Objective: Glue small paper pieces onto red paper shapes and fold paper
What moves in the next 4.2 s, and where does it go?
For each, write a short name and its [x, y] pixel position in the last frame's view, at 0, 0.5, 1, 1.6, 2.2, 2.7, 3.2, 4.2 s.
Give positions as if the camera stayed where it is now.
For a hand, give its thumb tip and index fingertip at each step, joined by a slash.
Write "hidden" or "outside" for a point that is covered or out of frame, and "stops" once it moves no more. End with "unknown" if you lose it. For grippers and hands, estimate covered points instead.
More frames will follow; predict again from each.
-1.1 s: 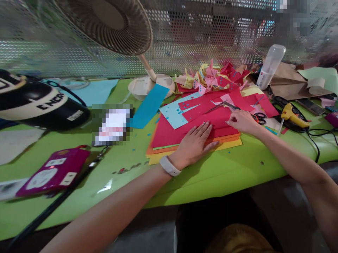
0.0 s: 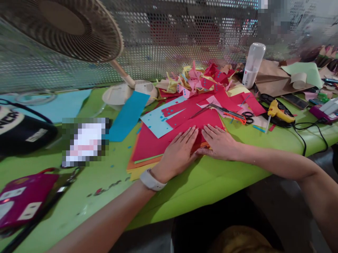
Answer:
folded red paper: [196, 122] [196, 124] [196, 123] [195, 124] [196, 124] [193, 127] [202, 121] [188, 127]
left hand: [202, 150]/[199, 131] [203, 148]/[203, 132] [204, 147]/[203, 131] [203, 146]/[200, 133] [200, 150]/[196, 133] [179, 156]/[171, 137] [212, 132]/[199, 135] [167, 146]/[154, 149]
right hand: [196, 151]/[201, 130] [199, 150]/[203, 130] [201, 149]/[203, 131] [198, 153]/[204, 131] [203, 149]/[211, 130] [203, 150]/[211, 129] [205, 148]/[212, 129] [208, 135]/[212, 129]

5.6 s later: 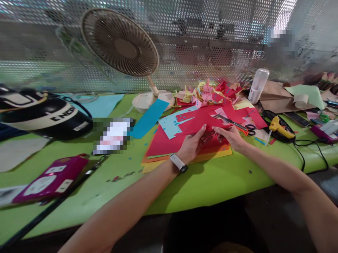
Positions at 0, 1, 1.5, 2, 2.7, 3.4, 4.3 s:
folded red paper: [204, 122] [201, 123] [203, 121] [207, 125] [210, 136] [210, 128] [207, 127]
left hand: [209, 126]/[209, 127] [213, 132]/[212, 132] [187, 114]/[187, 115] [203, 125]/[200, 128] [207, 131]/[207, 135] [210, 133]/[212, 133] [205, 126]/[210, 129]
right hand: [214, 128]/[215, 134] [216, 132]/[223, 137] [214, 135]/[219, 138] [219, 130]/[216, 128] [214, 145]/[206, 148] [211, 138]/[209, 134] [216, 124]/[221, 115]

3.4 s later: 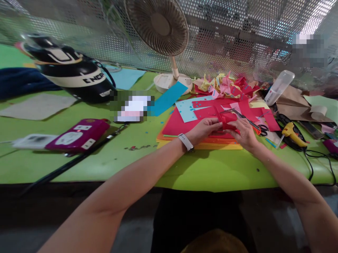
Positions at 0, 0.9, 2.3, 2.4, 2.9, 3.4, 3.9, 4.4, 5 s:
left hand: [226, 124]/[227, 125] [224, 117]/[226, 121] [224, 120]/[221, 127] [224, 120]/[221, 127] [224, 120]/[221, 127] [224, 119]/[224, 124] [225, 118]/[224, 122] [232, 129]/[229, 130] [232, 130]/[230, 131]
right hand: [225, 129]/[223, 126] [233, 117]/[239, 109] [230, 122]/[232, 121] [230, 122]/[232, 121] [230, 121]/[231, 121] [236, 116]/[234, 122] [236, 116]/[234, 122] [231, 119]/[233, 129] [234, 116]/[235, 127]

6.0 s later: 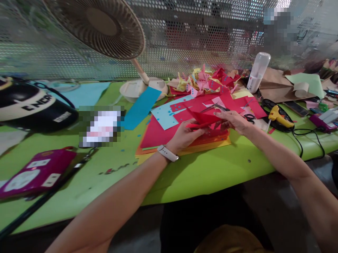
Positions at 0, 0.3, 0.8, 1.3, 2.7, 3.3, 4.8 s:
folded red paper: [204, 117] [206, 117] [200, 113] [197, 109] [197, 110] [198, 109] [185, 101]
black-handled scissors: [243, 117] [243, 117] [243, 117] [240, 118] [241, 119] [240, 117] [208, 125]
left hand: [210, 130]/[209, 125] [206, 124]/[206, 118] [204, 120]/[205, 125] [200, 116]/[201, 121] [201, 118]/[201, 121] [200, 117]/[200, 123] [185, 108]/[185, 114]
right hand: [213, 114]/[213, 121] [211, 121]/[214, 122] [216, 112]/[220, 117] [240, 118]/[241, 114] [246, 118]/[242, 117] [249, 120]/[248, 117] [205, 131]/[217, 131]

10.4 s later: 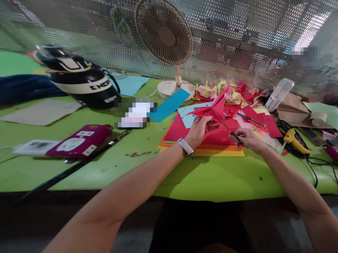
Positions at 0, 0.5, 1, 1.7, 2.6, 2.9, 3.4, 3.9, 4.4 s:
folded red paper: [216, 109] [218, 110] [220, 111] [221, 112] [222, 113] [222, 112] [213, 110] [218, 114] [221, 128]
black-handled scissors: [230, 131] [231, 131] [231, 130] [231, 131] [231, 130] [231, 130] [237, 129] [251, 132] [259, 133]
left hand: [213, 116]/[210, 122] [216, 117]/[213, 123] [217, 120]/[216, 126] [219, 121]/[216, 127] [219, 121]/[215, 129] [219, 122]/[215, 128] [212, 116]/[211, 121] [215, 121]/[215, 123] [221, 129]/[221, 134]
right hand: [227, 138]/[236, 140] [227, 137]/[236, 140] [227, 137]/[236, 139] [228, 136]/[235, 139] [228, 136]/[236, 139] [228, 136]/[236, 139] [234, 134]/[241, 137] [255, 136]/[257, 133] [233, 135]/[226, 130]

